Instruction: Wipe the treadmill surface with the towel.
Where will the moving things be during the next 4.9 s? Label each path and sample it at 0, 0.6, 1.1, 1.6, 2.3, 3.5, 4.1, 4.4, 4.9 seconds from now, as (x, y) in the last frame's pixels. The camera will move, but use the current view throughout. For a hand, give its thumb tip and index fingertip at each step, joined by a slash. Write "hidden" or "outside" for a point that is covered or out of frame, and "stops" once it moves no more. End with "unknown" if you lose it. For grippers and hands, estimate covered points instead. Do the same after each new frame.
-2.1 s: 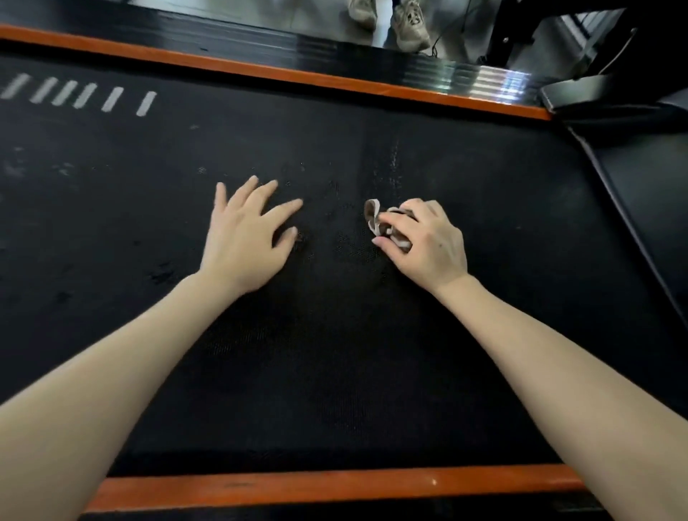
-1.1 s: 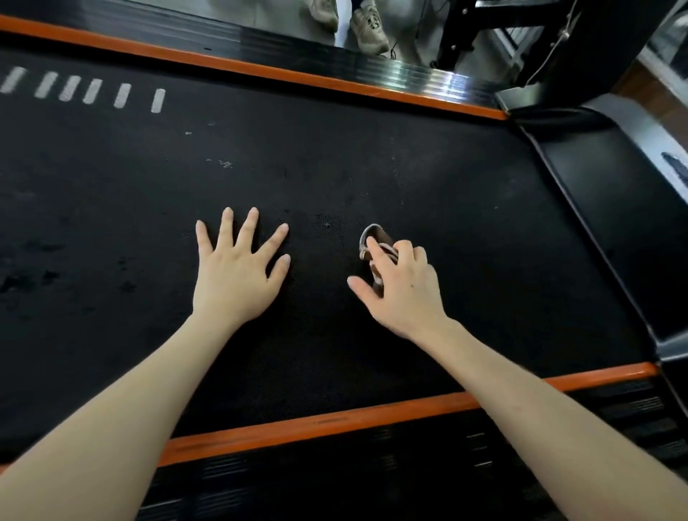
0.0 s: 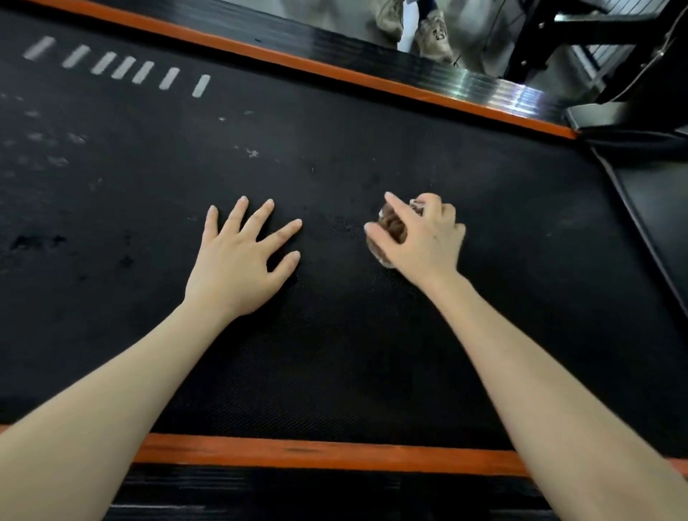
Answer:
small brown towel with white trim: (394, 229) (364, 319) (342, 257) (356, 256) (387, 183) (375, 115) (406, 106) (337, 90) (329, 128)
left hand: (296, 251)/(296, 216) (297, 252)/(297, 216) (299, 253)/(299, 217) (298, 252)/(298, 219) (294, 178)/(288, 154) (296, 176)/(290, 156) (295, 179)/(289, 161) (294, 181)/(289, 162) (294, 174)/(291, 152)
right hand: (373, 220)/(392, 191) (342, 368)/(331, 319) (316, 278)/(323, 243) (341, 256)/(350, 257) (370, 183)/(377, 183) (365, 109)/(372, 113) (404, 103)/(412, 107) (325, 91)/(329, 88) (332, 152)/(319, 148)

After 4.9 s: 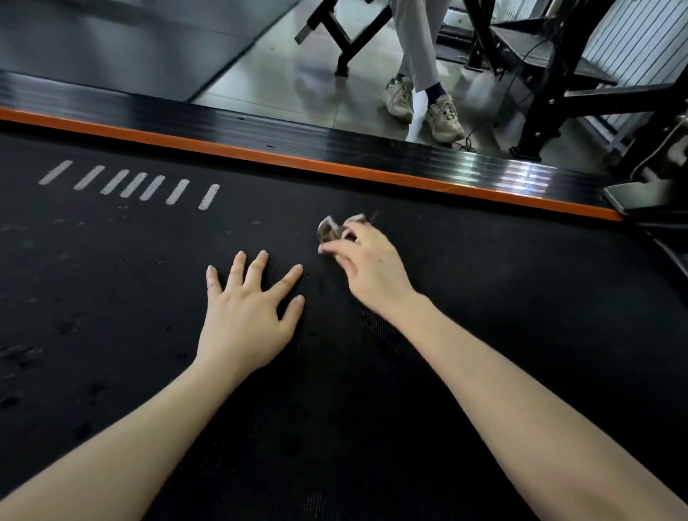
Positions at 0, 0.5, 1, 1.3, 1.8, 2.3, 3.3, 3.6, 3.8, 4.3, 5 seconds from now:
small brown towel with white trim: (340, 233) (533, 375) outside outside outside outside outside (356, 354) (341, 358) (353, 307) (279, 310)
left hand: (299, 295)/(298, 262) (300, 296)/(296, 263) (298, 340)/(293, 303) (286, 385)/(284, 339) (276, 421)/(285, 367) (219, 415)/(250, 349) (186, 358)/(211, 312) (154, 367)/(174, 315) (157, 365)/(173, 313) (147, 362)/(168, 329) (167, 354)/(175, 315)
right hand: (344, 258)/(329, 253) (537, 397)/(513, 376) outside outside outside outside/(384, 509) outside (335, 346)/(343, 339) (291, 397)/(318, 343) (337, 326)/(337, 302) (268, 334)/(264, 319)

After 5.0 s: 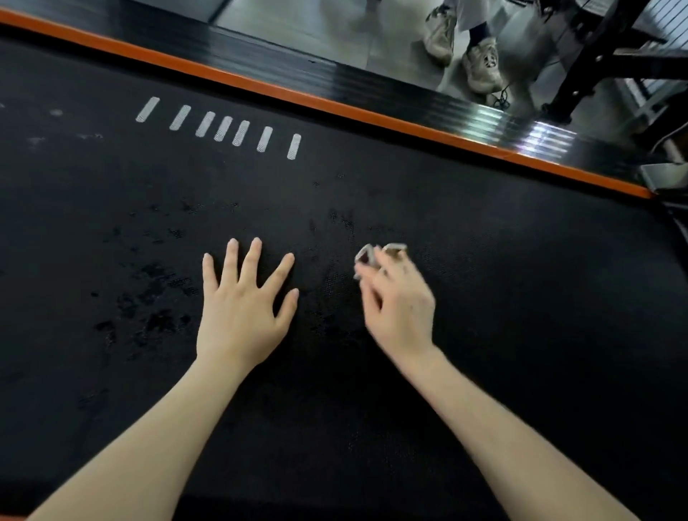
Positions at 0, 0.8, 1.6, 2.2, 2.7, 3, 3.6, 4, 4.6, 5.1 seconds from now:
small brown towel with white trim: (376, 260) (374, 183) (348, 173) (383, 138) (330, 176) (318, 347) (272, 364) (268, 411) (256, 407) (250, 331)
left hand: (294, 289)/(285, 257) (294, 289)/(285, 257) (293, 291)/(286, 257) (292, 291)/(285, 258) (290, 289)/(284, 260) (242, 290)/(241, 261) (191, 333)/(196, 294) (188, 332)/(193, 290) (190, 333)/(196, 291) (178, 280)/(180, 245)
right hand: (369, 279)/(361, 266) (371, 191)/(368, 182) (345, 187)/(342, 173) (382, 145)/(381, 137) (330, 194)/(323, 186) (323, 377)/(308, 361) (260, 414)/(251, 377) (266, 446)/(249, 434) (237, 455)/(230, 423) (251, 334)/(248, 326)

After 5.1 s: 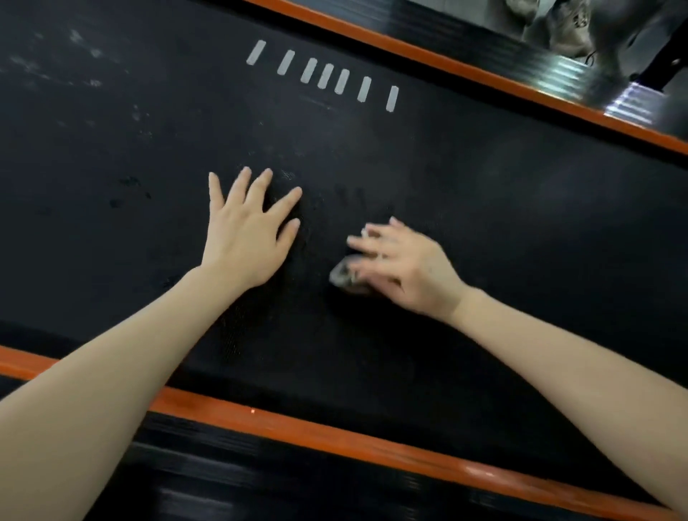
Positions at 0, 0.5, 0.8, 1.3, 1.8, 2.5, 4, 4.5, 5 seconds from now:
small brown towel with white trim: (356, 270) (354, 173) (344, 166) (339, 116) (450, 118) (396, 66) (336, 260) (340, 254) (188, 281)
left hand: (294, 217)/(293, 186) (291, 202)/(288, 176) (291, 201)/(288, 176) (290, 202)/(289, 177) (291, 204)/(287, 179) (292, 204)/(288, 179) (154, 201)/(167, 166) (159, 219)/(178, 187) (157, 215)/(175, 183)
right hand: (360, 272)/(352, 267) (351, 185)/(350, 181) (341, 180)/(339, 184) (337, 130)/(331, 127) (426, 89)/(423, 86) (393, 70)/(386, 68) (331, 277)/(329, 266) (335, 271)/(339, 259) (182, 312)/(176, 294)

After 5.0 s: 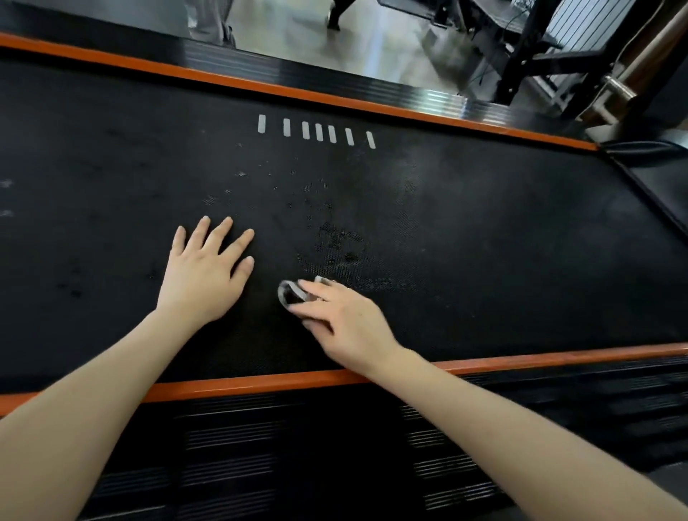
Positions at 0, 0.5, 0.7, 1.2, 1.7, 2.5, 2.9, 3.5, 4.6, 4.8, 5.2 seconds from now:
small brown towel with white trim: (302, 293) (292, 285) (341, 232) (315, 237) (336, 194) (337, 162) (364, 149) (364, 127) (280, 180) (305, 166) (260, 273)
left hand: (248, 255)/(247, 229) (246, 255)/(244, 233) (246, 255)/(245, 234) (245, 255)/(244, 235) (259, 198)/(254, 188) (262, 198)/(258, 180) (259, 198)/(256, 179) (260, 202)/(257, 189) (259, 201)/(256, 187) (258, 199)/(254, 181) (185, 205)/(177, 183)
right hand: (307, 318)/(292, 308) (294, 307)/(281, 300) (354, 245)/(339, 241) (323, 250)/(316, 244) (336, 205)/(332, 204) (337, 176)/(331, 174) (363, 160)/(359, 158) (362, 137)/(364, 136) (291, 196)/(281, 194) (301, 175)/(298, 155) (276, 290)/(256, 279)

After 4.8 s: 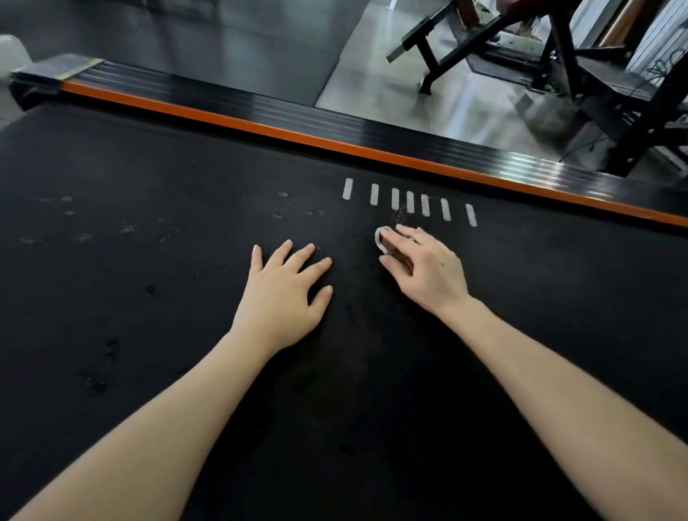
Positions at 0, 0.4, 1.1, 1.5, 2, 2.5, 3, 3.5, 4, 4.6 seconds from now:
small brown towel with white trim: (391, 243) (318, 397) (312, 400) (252, 437) (448, 514) (291, 400) (406, 234) (271, 290) (301, 197) (372, 170)
left hand: (332, 285)/(329, 256) (246, 285)/(244, 254) (197, 307)/(205, 271) (200, 308)/(207, 269) (198, 306)/(206, 270) (198, 307)/(207, 270) (194, 309)/(205, 275) (201, 281)/(207, 270) (224, 240)/(233, 215) (229, 242)/(233, 224)
right hand: (385, 254)/(385, 229) (337, 431)/(313, 404) (328, 435)/(307, 420) (260, 480)/(242, 453) (431, 519)/(414, 408) (270, 441)/(263, 385) (392, 240)/(408, 223) (253, 315)/(263, 286) (288, 207)/(300, 194) (367, 172)/(384, 168)

